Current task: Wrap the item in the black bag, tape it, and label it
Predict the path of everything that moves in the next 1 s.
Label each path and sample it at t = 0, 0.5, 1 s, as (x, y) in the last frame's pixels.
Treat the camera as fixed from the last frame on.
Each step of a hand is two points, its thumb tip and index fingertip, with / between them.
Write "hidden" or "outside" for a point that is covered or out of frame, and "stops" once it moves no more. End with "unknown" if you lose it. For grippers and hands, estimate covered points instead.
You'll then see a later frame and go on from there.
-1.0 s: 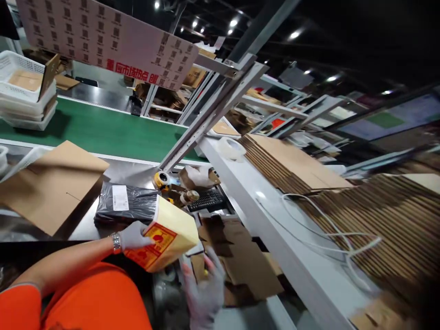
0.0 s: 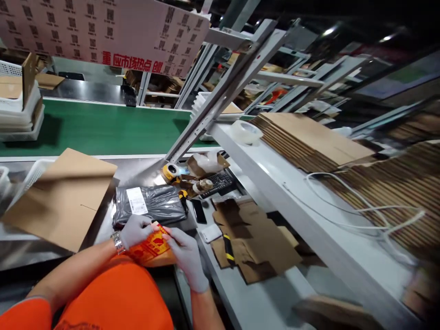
yellow sticker backing sheet: (150, 247) (143, 243) (126, 228)
red and yellow fragile sticker: (157, 241) (149, 239) (194, 206)
left hand: (159, 224)/(146, 233) (145, 218)/(135, 226) (110, 192)/(108, 204)
right hand: (165, 234)/(160, 231) (157, 233)/(152, 231) (199, 215)/(193, 207)

